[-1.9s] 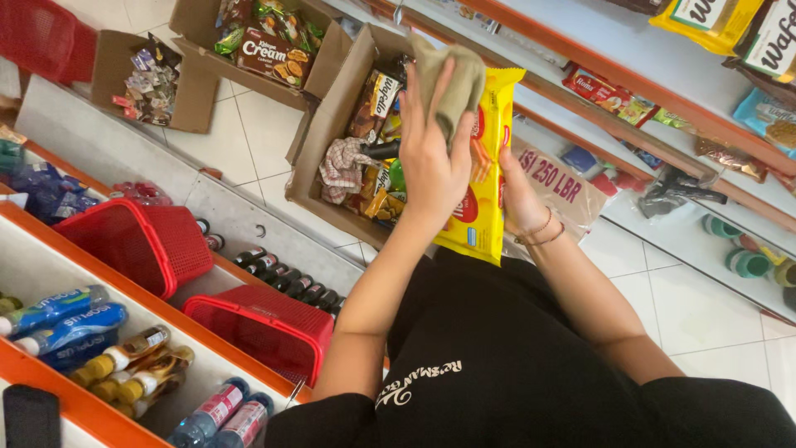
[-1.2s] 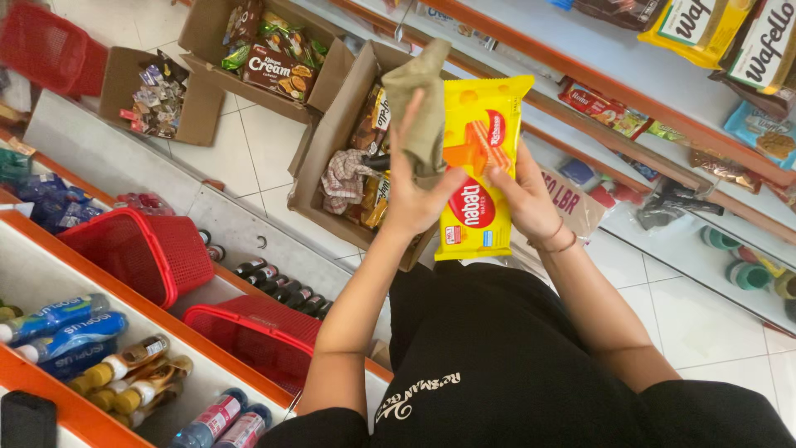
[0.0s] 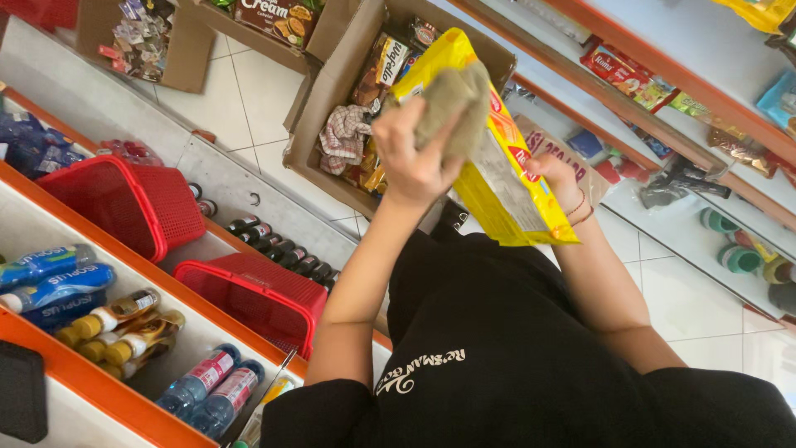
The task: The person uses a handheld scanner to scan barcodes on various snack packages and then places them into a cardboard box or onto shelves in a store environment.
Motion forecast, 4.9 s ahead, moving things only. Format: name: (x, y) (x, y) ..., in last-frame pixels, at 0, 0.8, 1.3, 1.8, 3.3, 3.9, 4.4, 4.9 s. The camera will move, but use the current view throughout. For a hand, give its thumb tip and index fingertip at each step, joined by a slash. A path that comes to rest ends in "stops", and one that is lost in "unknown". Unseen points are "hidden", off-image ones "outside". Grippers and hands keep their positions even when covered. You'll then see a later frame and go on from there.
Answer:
yellow Nabati wafer pack: (491, 149) (445, 161) (456, 121) (445, 102) (405, 96) (457, 184) (544, 116) (508, 86)
olive green cloth: (453, 109) (350, 106) (382, 112) (374, 97) (370, 79) stops
red and white checkered cloth: (345, 136) (345, 136) (345, 136) (345, 136) (400, 152) (430, 85) (431, 202) (515, 205)
left hand: (471, 142)/(460, 112) (352, 115)/(355, 98) (414, 149)/(407, 115) (382, 117)/(379, 110) (407, 206)/(400, 144) (440, 135)/(430, 83) (455, 221)/(453, 201) (512, 251)/(527, 210)
right hand: (529, 162)/(481, 133) (488, 160)/(447, 145) (459, 119)/(453, 99) (458, 96)/(442, 85) (428, 132)/(395, 121) (487, 144)/(447, 136) (609, 116)/(534, 70) (556, 106)/(495, 94)

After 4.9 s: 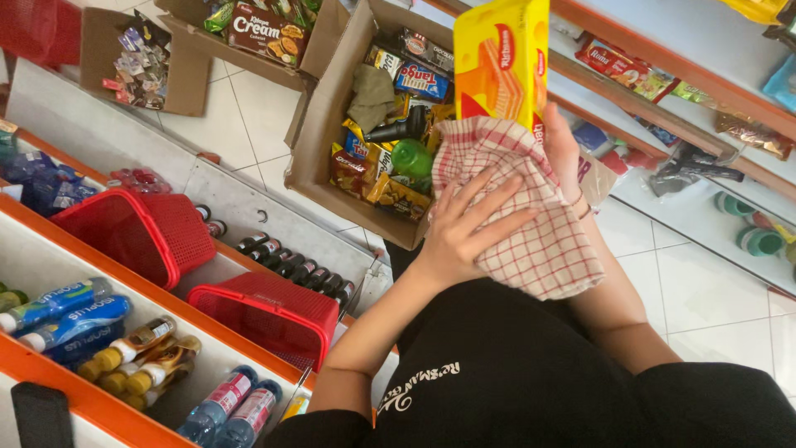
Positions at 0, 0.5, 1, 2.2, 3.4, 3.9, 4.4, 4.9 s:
yellow Nabati wafer pack: (500, 93) (461, 83) (394, 182) (458, 146) (472, 147) (436, 144) (375, 144) (426, 78)
red and white checkered cloth: (516, 205) (469, 169) (359, 73) (360, 149) stops
black barcode scanner: (398, 128) (398, 128) hidden hidden (395, 143) (362, 129) (352, 116) (342, 125)
left hand: (518, 248)/(528, 208) (496, 211)/(486, 175) (356, 98)/(350, 70) (392, 115)/(409, 124) (386, 161)/(391, 148) (357, 152)/(382, 127) (331, 155)/(363, 120) (331, 161)/(359, 111)
right hand: (548, 109)/(488, 102) (493, 131)/(457, 124) (407, 179)/(386, 167) (473, 181)/(485, 164) (482, 190)/(490, 179) (434, 189)/(454, 180) (371, 222)/(371, 194) (410, 161)/(441, 119)

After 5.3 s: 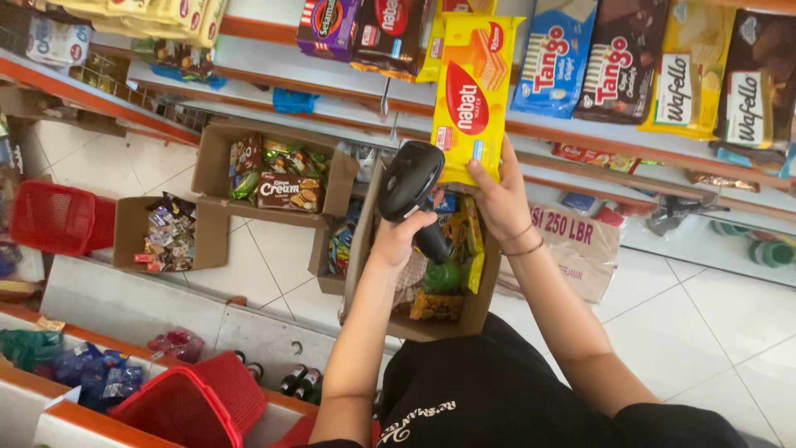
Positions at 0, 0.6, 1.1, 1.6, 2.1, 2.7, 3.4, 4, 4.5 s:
yellow Nabati wafer pack: (473, 100) (456, 48) stops
black barcode scanner: (413, 187) (409, 117) (411, 107) (376, 140) (399, 264) (396, 191) (397, 191) (401, 263) (393, 283)
black Selamat chocolate biscuit pack: (442, 172) (442, 172) (442, 172) (442, 172) (442, 172) (444, 184) (442, 209) (455, 234) (441, 277)
left hand: (432, 218)/(431, 178) (432, 145)/(424, 112) (433, 135)/(427, 106) (407, 163)/(395, 134) (412, 277)/(410, 280) (412, 205)/(407, 194) (406, 212)/(405, 209) (408, 282)/(405, 270) (412, 309)/(411, 268)
right hand: (470, 163)/(483, 126) (465, 99)/(486, 70) (475, 108)/(489, 85) (494, 174)/(496, 165) (478, 246)/(478, 239) (469, 200)/(483, 192) (470, 232)/(475, 228) (505, 263)/(500, 247) (482, 306)/(487, 284)

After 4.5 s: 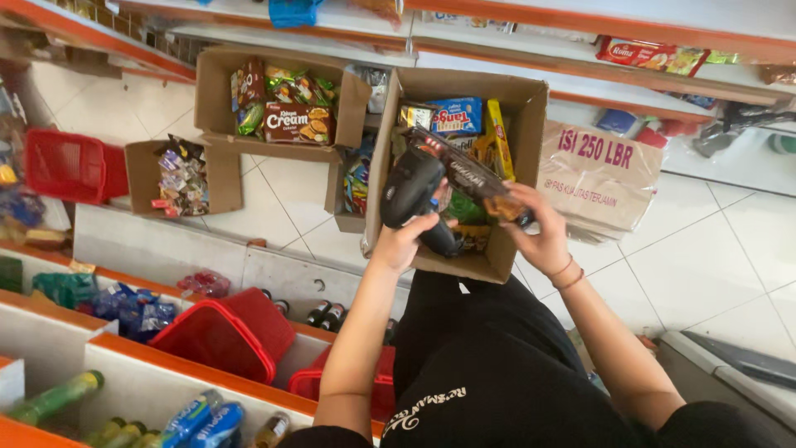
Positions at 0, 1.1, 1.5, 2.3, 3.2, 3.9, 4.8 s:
black barcode scanner: (413, 193) (242, 197) (230, 165) outside outside (391, 193) (492, 159)
black Selamat chocolate biscuit pack: (470, 177) (339, 129) (290, 94) outside outside hidden hidden
left hand: (436, 218)/(433, 176) (254, 232)/(270, 179) (240, 191)/(251, 144) outside outside (396, 209)/(396, 201) (487, 175)/(488, 161)
right hand: (512, 216)/(518, 190) (410, 113)/(406, 83) (334, 31)/(334, 26) outside outside (439, 208)/(446, 202) (486, 161)/(487, 154)

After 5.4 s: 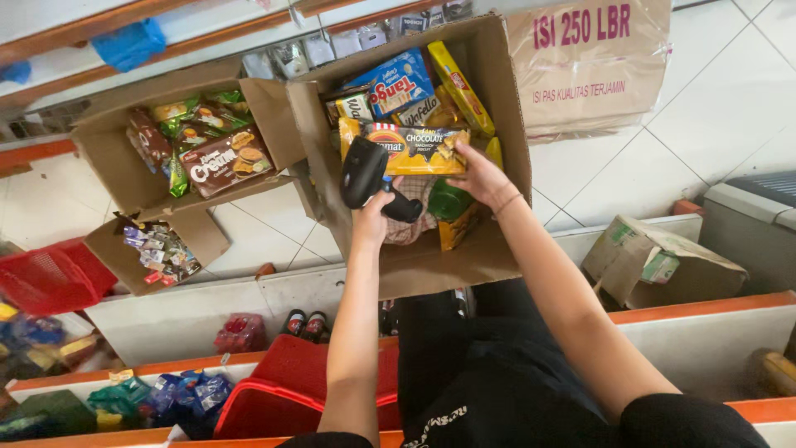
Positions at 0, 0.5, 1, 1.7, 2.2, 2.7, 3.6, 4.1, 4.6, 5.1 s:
black barcode scanner: (367, 174) (326, 250) (318, 293) (322, 326) (248, 327) (207, 383) (41, 340) (33, 282) outside outside
golden Selamat chocolate biscuit pack: (408, 147) (416, 240) (391, 288) (386, 274) (282, 341) (240, 325) outside outside outside outside
left hand: (391, 194)/(379, 165) (342, 286)/(352, 217) (344, 314)/(330, 260) (346, 347)/(332, 331) (281, 352)/(281, 286) (246, 395)/(198, 342) (92, 342)/(31, 302) (65, 274)/(38, 248) (16, 206)/outside outside
right hand: (461, 144)/(449, 143) (478, 257)/(478, 251) (460, 288)/(466, 232) (448, 291)/(454, 247) (381, 350)/(350, 370) (330, 288)/(323, 246) outside outside outside outside

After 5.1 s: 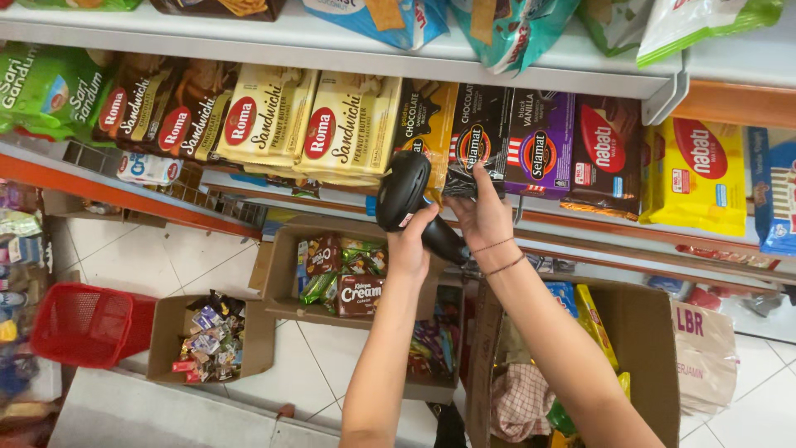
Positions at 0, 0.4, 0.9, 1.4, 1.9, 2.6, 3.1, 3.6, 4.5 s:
black barcode scanner: (407, 194) (414, 168) (411, 230) (487, 392) (543, 356) (545, 359) (544, 365) (540, 373) (513, 358)
golden Selamat chocolate biscuit pack: (427, 127) (426, 118) (430, 144) hidden hidden hidden hidden hidden hidden
golden Selamat chocolate biscuit pack: (569, 438) (569, 438) (569, 438) (569, 438) (569, 438) (572, 391) (584, 374) (586, 387) (631, 433)
left hand: (434, 208)/(418, 186) (442, 182)/(424, 158) (442, 244)/(425, 216) (508, 414)/(502, 404) (551, 375)/(549, 374) (553, 381)/(552, 376) (551, 383)/(547, 380) (543, 395)/(538, 387) (521, 375)/(534, 365)
right hand: (479, 167)/(473, 165) (479, 164)/(467, 162) (497, 238)/(489, 223) (603, 391)/(603, 380) (574, 381)/(571, 377) (556, 374)/(549, 369) (538, 385)/(528, 376) (582, 384)/(579, 375) (639, 445)/(640, 418)

